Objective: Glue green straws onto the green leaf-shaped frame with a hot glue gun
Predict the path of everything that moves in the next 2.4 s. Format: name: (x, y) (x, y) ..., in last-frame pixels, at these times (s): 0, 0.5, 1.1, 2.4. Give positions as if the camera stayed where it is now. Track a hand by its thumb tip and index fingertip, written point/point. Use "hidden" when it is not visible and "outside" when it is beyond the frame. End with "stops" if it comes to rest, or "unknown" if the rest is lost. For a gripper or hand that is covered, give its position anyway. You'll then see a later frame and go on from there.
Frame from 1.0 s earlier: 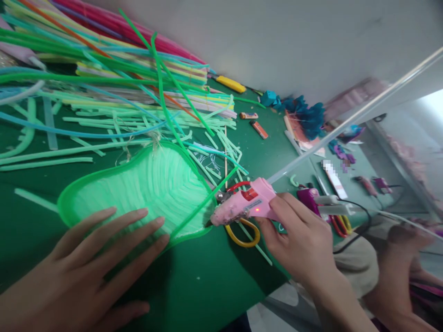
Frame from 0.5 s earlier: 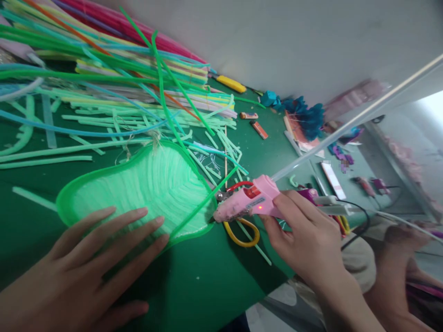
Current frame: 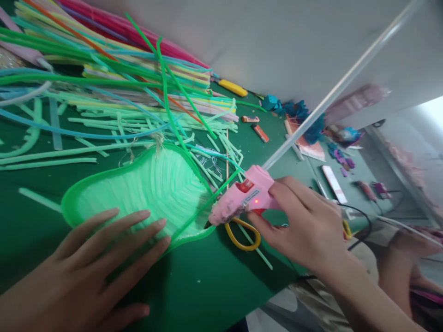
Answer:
pink hot glue gun: (243, 196) (232, 197) (234, 196) (236, 189)
right hand: (252, 200)/(259, 196) (243, 198)/(243, 191) (250, 195)/(245, 190) (257, 187)/(250, 182)

